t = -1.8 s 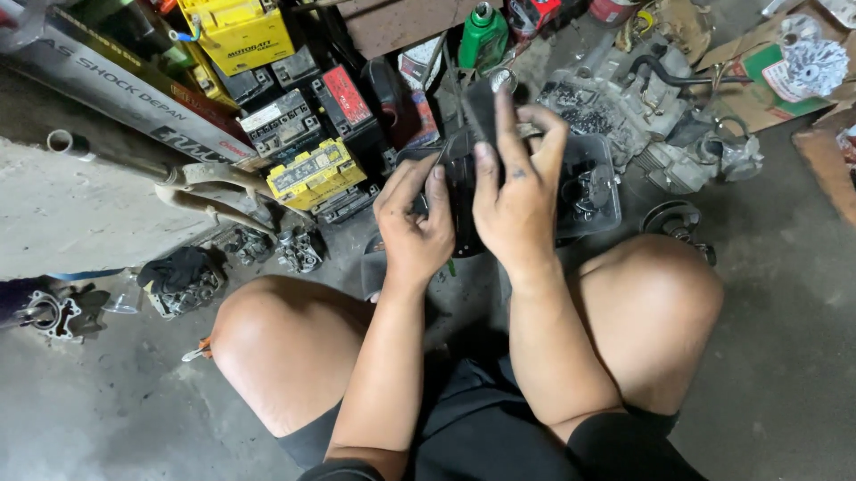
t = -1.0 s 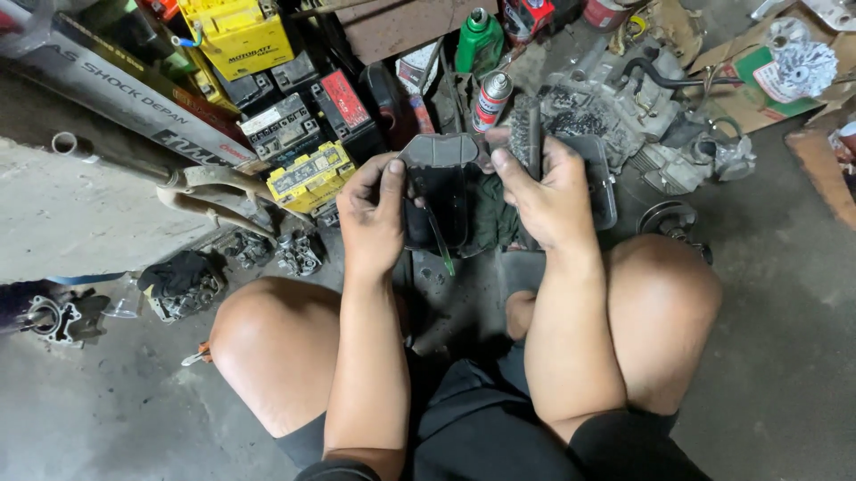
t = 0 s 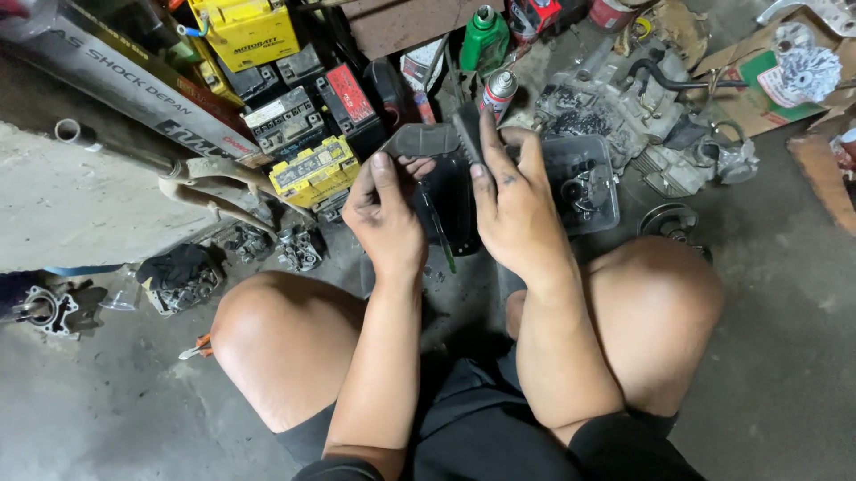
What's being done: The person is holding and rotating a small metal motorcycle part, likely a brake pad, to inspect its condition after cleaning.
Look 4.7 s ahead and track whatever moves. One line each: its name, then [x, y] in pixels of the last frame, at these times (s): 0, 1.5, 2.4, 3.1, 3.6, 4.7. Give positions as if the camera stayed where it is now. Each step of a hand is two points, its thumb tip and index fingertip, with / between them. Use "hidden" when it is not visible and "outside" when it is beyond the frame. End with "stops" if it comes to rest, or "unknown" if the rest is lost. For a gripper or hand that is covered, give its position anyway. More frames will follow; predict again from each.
metal brake pad: [425, 139] [427, 152] [449, 174] [452, 175] [459, 143] [447, 122]
black wire brush: [472, 142] [453, 166] [465, 152] [467, 149] [516, 138] [479, 153]
left hand: [379, 159]/[406, 156] [394, 150]/[424, 172] [406, 151]/[427, 171] [410, 157]/[430, 177] [416, 156]/[433, 164] [446, 159]/[458, 200]
right hand: [480, 169]/[481, 112] [469, 189]/[445, 146] [485, 175]/[466, 129] [486, 171]/[469, 125] [496, 161]/[510, 119] [474, 172]/[473, 121]

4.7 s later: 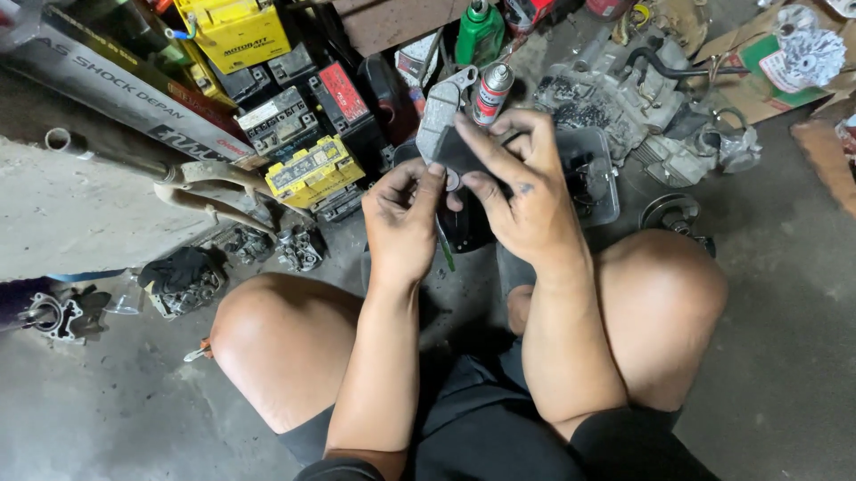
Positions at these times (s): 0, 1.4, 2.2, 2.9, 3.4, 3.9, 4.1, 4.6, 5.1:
metal brake pad: [437, 123] [469, 140] [467, 149] [451, 145] [469, 158] [442, 142] [450, 144] [437, 142] [466, 156]
black wire brush: [471, 154] [513, 129] [565, 131] [495, 125] [499, 121] [492, 127] [494, 122] [488, 134] [494, 135]
left hand: [438, 161]/[451, 201] [458, 179]/[468, 195] [428, 165]/[453, 161] [418, 162]/[444, 172] [436, 165]/[457, 175] [405, 158]/[430, 169] [415, 162]/[436, 167] [399, 162]/[426, 161] [439, 165]/[461, 157]
right hand: [466, 173]/[463, 121] [510, 142]/[518, 93] [523, 138]/[532, 109] [505, 152]/[506, 96] [507, 147]/[510, 89] [505, 151]/[502, 98] [502, 149]/[505, 90] [500, 159]/[493, 105] [509, 160]/[498, 103]

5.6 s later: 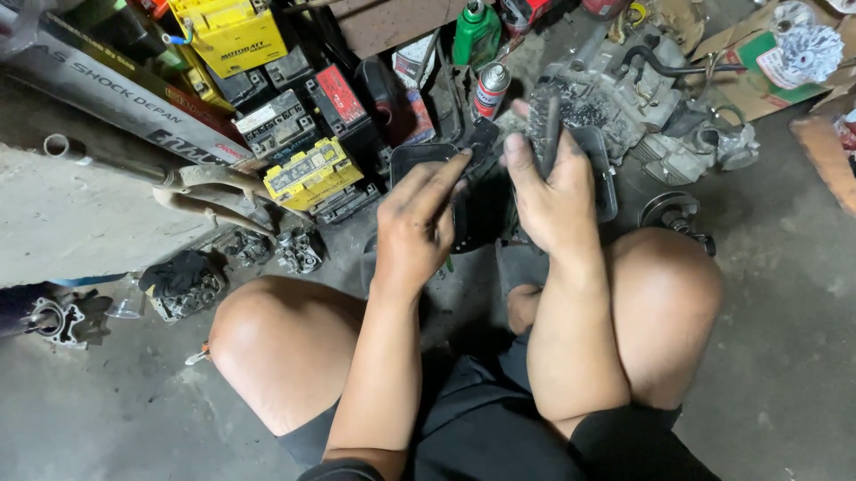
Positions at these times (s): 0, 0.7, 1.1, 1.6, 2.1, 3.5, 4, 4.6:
metal brake pad: [479, 142] [490, 150] [459, 163] [458, 162] [482, 163] [471, 168] [494, 190] [465, 158]
black wire brush: [544, 134] [562, 131] [478, 144] [467, 151] [503, 129] [483, 144] [564, 133] [577, 130]
left hand: [462, 180]/[475, 155] [465, 185]/[470, 177] [437, 172]/[450, 175] [438, 173]/[452, 177] [457, 182]/[466, 187] [452, 182]/[465, 184] [456, 201]/[464, 209] [477, 189]/[485, 201]
right hand: [506, 139]/[520, 101] [501, 143]/[519, 102] [484, 163]/[492, 97] [472, 174]/[469, 125] [504, 146]/[510, 97] [484, 162]/[483, 113] [513, 147]/[524, 124] [517, 133]/[516, 133]

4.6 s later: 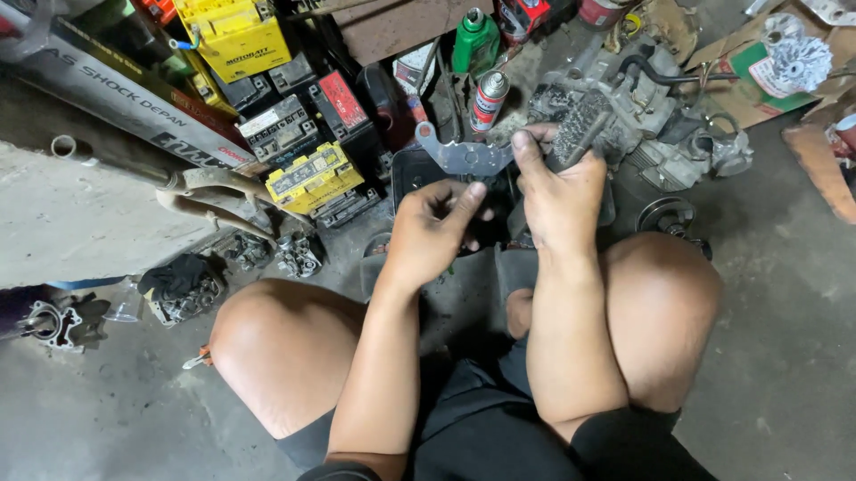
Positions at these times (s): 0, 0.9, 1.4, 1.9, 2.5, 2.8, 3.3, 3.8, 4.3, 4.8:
metal brake pad: [468, 158] [447, 150] [460, 150] [458, 160] [458, 150] [451, 152] [463, 151] [436, 136] [442, 138] [451, 148]
black wire brush: [579, 131] [463, 149] [494, 124] [467, 142] [498, 126] [475, 142] [491, 128] [459, 157] [460, 159] [482, 148]
left hand: [481, 188]/[489, 200] [433, 166]/[449, 153] [436, 171]/[447, 163] [444, 171]/[454, 161] [439, 169]/[447, 160] [433, 168]/[441, 161] [445, 170]/[452, 159] [414, 163]/[426, 149] [421, 168]/[430, 152] [429, 169]/[442, 155]
right hand: [520, 133]/[519, 134] [472, 168]/[463, 110] [495, 148]/[508, 93] [471, 165]/[473, 110] [496, 150]/[506, 100] [478, 162]/[479, 108] [492, 150]/[501, 97] [464, 180]/[458, 126] [468, 186]/[459, 131] [485, 167]/[483, 118]

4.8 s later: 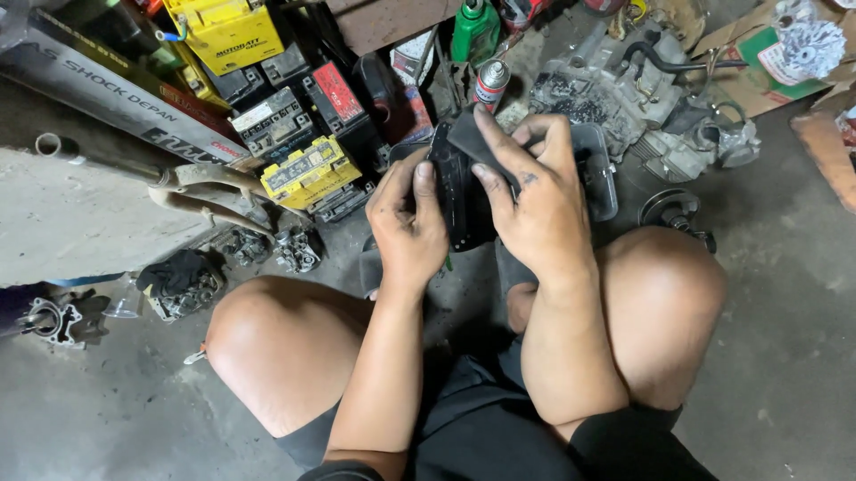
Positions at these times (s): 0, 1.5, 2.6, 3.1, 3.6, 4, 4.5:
metal brake pad: [445, 144] [439, 138] [477, 172] [468, 179] [475, 181] [471, 182] [484, 177]
black wire brush: [477, 144] [483, 176] [500, 140] [470, 150] [487, 144] [479, 153] [503, 156]
left hand: [422, 167]/[437, 152] [452, 175]/[416, 129] [471, 196]/[472, 159] [469, 197]/[478, 161] [468, 201]/[472, 162] [469, 201]/[473, 166] [480, 199]/[481, 161]
right hand: [481, 164]/[479, 113] [455, 190]/[451, 155] [497, 156]/[498, 101] [473, 171]/[465, 119] [488, 165]/[490, 110] [484, 174]/[477, 123] [501, 174]/[506, 120]

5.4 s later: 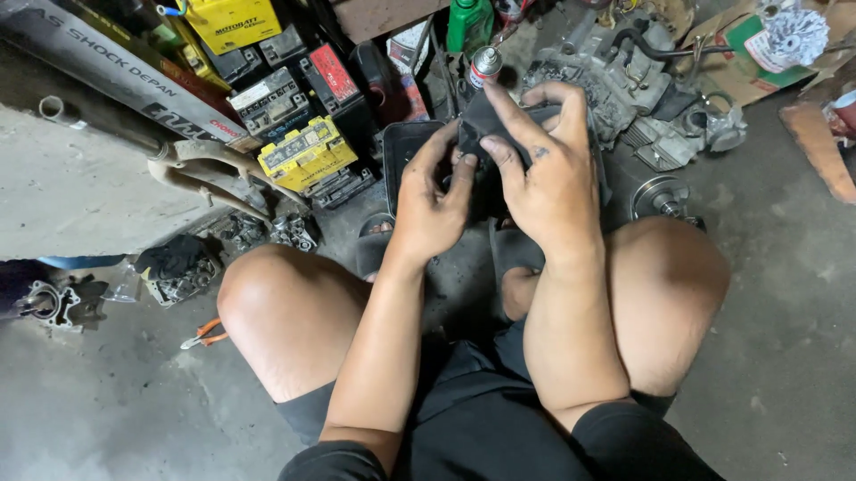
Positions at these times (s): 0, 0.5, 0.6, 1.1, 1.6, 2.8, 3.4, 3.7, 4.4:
metal brake pad: [469, 139] [467, 146] [477, 140] [455, 116] [417, 105] [459, 113] [444, 106] [439, 109] [449, 121]
black wire brush: [490, 123] [482, 130] [497, 115] [473, 133] [501, 109] [500, 77] [471, 95] [458, 102] [464, 97]
left hand: [468, 155]/[470, 121] [476, 153]/[477, 123] [473, 155]/[476, 123] [455, 144]/[448, 110] [429, 128]/[415, 112] [451, 127]/[456, 106] [436, 119]/[440, 101] [435, 120]/[438, 100] [454, 128]/[454, 108]
right hand: [490, 139]/[490, 85] [485, 150]/[481, 98] [499, 132]/[503, 78] [477, 152]/[468, 103] [490, 120]/[509, 73] [499, 101]/[514, 41] [474, 115]/[476, 59] [462, 121]/[463, 62] [465, 120]/[469, 60]

